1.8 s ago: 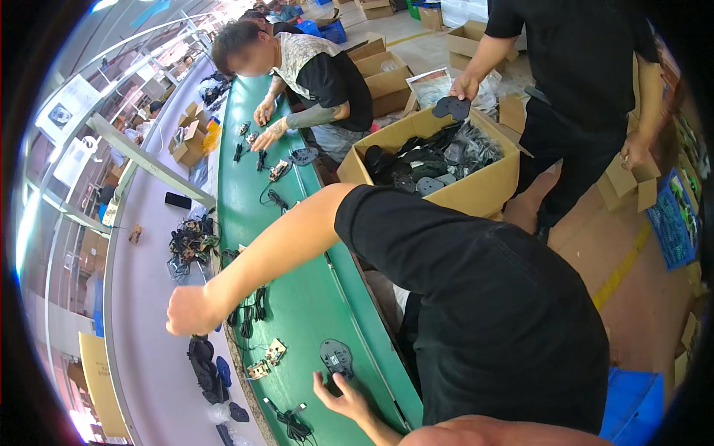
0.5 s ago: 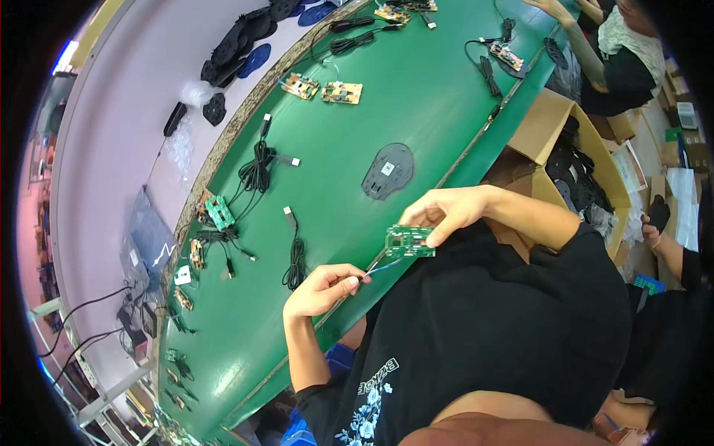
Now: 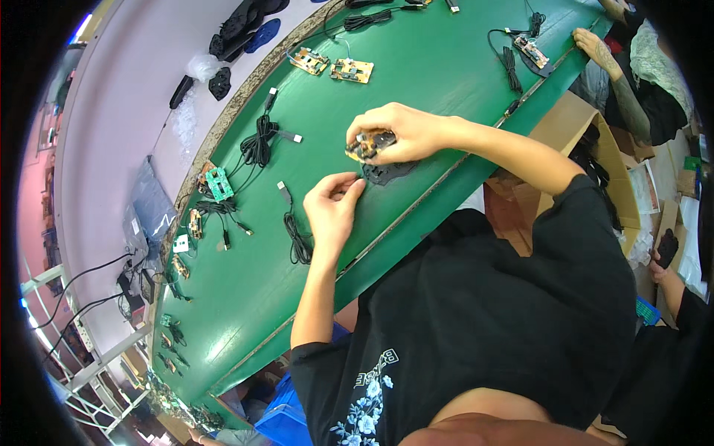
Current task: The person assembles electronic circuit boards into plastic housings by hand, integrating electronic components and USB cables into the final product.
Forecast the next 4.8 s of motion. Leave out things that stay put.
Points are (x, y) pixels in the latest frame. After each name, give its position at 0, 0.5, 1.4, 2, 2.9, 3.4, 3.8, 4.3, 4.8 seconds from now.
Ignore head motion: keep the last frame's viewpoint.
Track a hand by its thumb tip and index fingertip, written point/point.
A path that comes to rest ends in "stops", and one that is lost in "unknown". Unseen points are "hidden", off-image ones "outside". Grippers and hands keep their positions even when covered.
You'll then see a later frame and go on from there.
black mouse base plate: (387, 171) (387, 171) (387, 171) (387, 171) hidden hidden (402, 154) (406, 147) (401, 153)
circuit board with USB cable: (370, 144) (382, 142) (370, 146) (364, 144) (380, 158) (382, 156) (392, 150) (392, 148) (389, 152)
left hand: (361, 183)/(355, 176) (366, 182)/(365, 177) (374, 182)/(373, 171) (375, 183)/(376, 167) (373, 181)/(381, 158) (380, 182)/(378, 156) (393, 182)/(380, 159) (393, 182)/(380, 159) (387, 185)/(378, 158)
right hand: (373, 159)/(352, 140) (373, 161)/(367, 144) (388, 145)/(371, 141) (376, 153)/(361, 139) (408, 179)/(392, 163) (411, 175)/(396, 164) (421, 154)/(400, 137) (411, 152)/(410, 146) (417, 163)/(406, 148)

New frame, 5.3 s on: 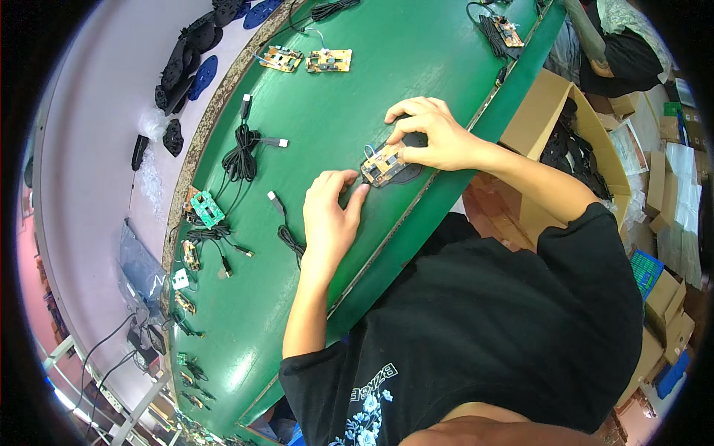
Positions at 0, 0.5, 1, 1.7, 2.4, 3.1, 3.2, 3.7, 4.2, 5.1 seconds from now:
black mouse base plate: (404, 164) (410, 168) (395, 172) (408, 160) (503, 75) stops
circuit board with USB cable: (384, 164) (394, 165) (390, 165) (403, 159) (491, 67) stops
black mouse base plate: hidden hidden hidden hidden hidden (325, 241) (322, 243) (316, 254) (321, 255) (329, 246)
small clear plastic lens: hidden hidden hidden hidden hidden hidden hidden (318, 230) (320, 248) (325, 245)
left hand: (365, 190)/(353, 174) (369, 183)/(364, 181) (376, 180)/(375, 175) (401, 203)/(384, 171) (260, 243)/(256, 238) (347, 234)/(326, 215) (347, 236)/(325, 217) (328, 246)/(309, 226) (327, 244)/(309, 225) (303, 244)/(285, 230)
right hand: (404, 153)/(399, 144) (411, 163)/(402, 145) (399, 195)/(379, 163) (414, 177)/(397, 144) (167, 100)/(161, 98) (163, 163)/(161, 160) (153, 174)/(151, 169) (335, 214)/(322, 199) (334, 224)/(330, 219) outside

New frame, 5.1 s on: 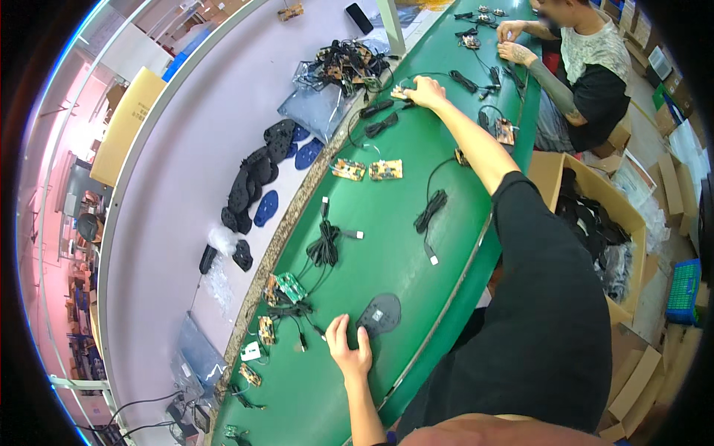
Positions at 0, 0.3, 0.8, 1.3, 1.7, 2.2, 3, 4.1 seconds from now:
circuit board with USB cable: (402, 94) (402, 73) (293, 291) (406, 358) (425, 361) (368, 297) (370, 297) (363, 301)
left hand: (361, 329)/(346, 317) (359, 328)/(345, 317) (340, 334)/(280, 363) (358, 357)/(366, 355) (382, 358)/(382, 350) (361, 321)/(359, 313) (369, 329)/(365, 315) (368, 310)/(367, 302)
right hand: (403, 90)/(415, 84) (398, 78)/(402, 77) (329, 246)/(323, 220) (412, 357)/(400, 330) (434, 354)/(424, 347) (370, 301)/(353, 294) (362, 301)/(354, 290) (362, 292)/(359, 283)

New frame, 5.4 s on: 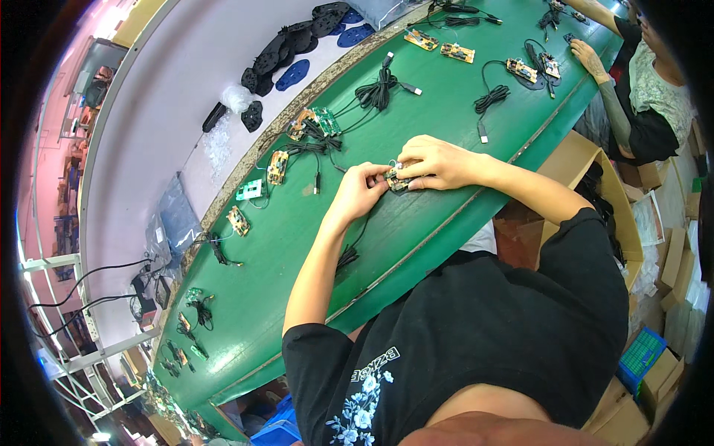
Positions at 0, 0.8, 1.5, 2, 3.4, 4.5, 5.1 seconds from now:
black mouse base plate: (403, 185) (411, 180) (408, 178) (423, 176) (424, 167) (503, 136) (503, 136)
circuit board with USB cable: (397, 178) (397, 171) (407, 170) (413, 169) (420, 161) (495, 128) (495, 128)
black mouse base plate: hidden hidden hidden hidden hidden (316, 22) (325, 184)
left hand: (384, 184)/(390, 167) (387, 184)/(393, 168) (409, 188)/(397, 170) (409, 192)/(398, 172) (414, 188)/(401, 164) (317, 218)/(318, 217) (333, 237)/(316, 225)
right hand: (414, 188)/(401, 177) (415, 178)/(400, 169) (420, 183)/(405, 168) (429, 175)/(417, 159) (441, 179)/(434, 146) (328, 31)/(340, 20) (316, 183)/(296, 174)

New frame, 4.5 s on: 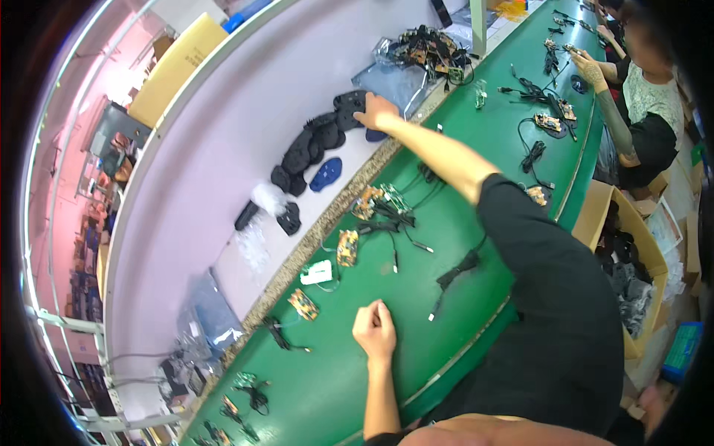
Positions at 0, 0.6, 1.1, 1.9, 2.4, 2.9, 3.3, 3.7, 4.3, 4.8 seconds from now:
black mouse base plate: (351, 106) (394, 269) (408, 315) (406, 323) (414, 323) (410, 324) (413, 322) (414, 319) (411, 319) (420, 338)
circuit board with USB cable: (394, 198) (394, 198) (394, 198) (394, 198) (394, 198) (394, 198) (394, 198) (401, 189) (299, 118) (315, 410)
small clear plastic lens: hidden hidden hidden (438, 271) (411, 321) (408, 323) (414, 324) stops
left hand: (380, 302)/(380, 301) (404, 318)/(391, 308) (420, 334)/(413, 324) (408, 339)/(391, 317) (413, 335)/(398, 311) unknown
right hand: (365, 115)/(373, 103) (385, 268)/(362, 260) (274, 253)/(269, 249) (445, 262)/(437, 257) (418, 314)/(415, 310) (416, 315)/(414, 310) (394, 180)/(407, 151) (395, 186)/(410, 175) (329, 79)/(320, 79) (342, 379)/(295, 319)

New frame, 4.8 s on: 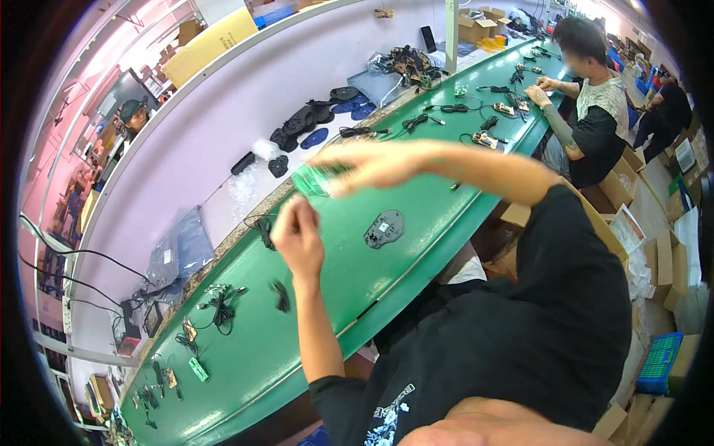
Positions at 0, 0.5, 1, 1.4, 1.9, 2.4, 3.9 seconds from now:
circuit board with USB cable: (316, 181) (399, 211) (376, 208) (381, 213) (383, 210) (373, 213) (385, 231)
left hand: (309, 205)/(307, 197) (361, 251)/(362, 242) (364, 251)/(364, 245) (365, 254)/(368, 244) (377, 254)/(376, 242) (377, 244)/(378, 236) (376, 245)/(378, 231)
right hand: (332, 199)/(303, 164) (398, 228)/(384, 219) (368, 222)/(361, 211) (372, 226)/(366, 214) (372, 223)/(370, 214) (375, 222)/(372, 217) (402, 240)/(390, 232)

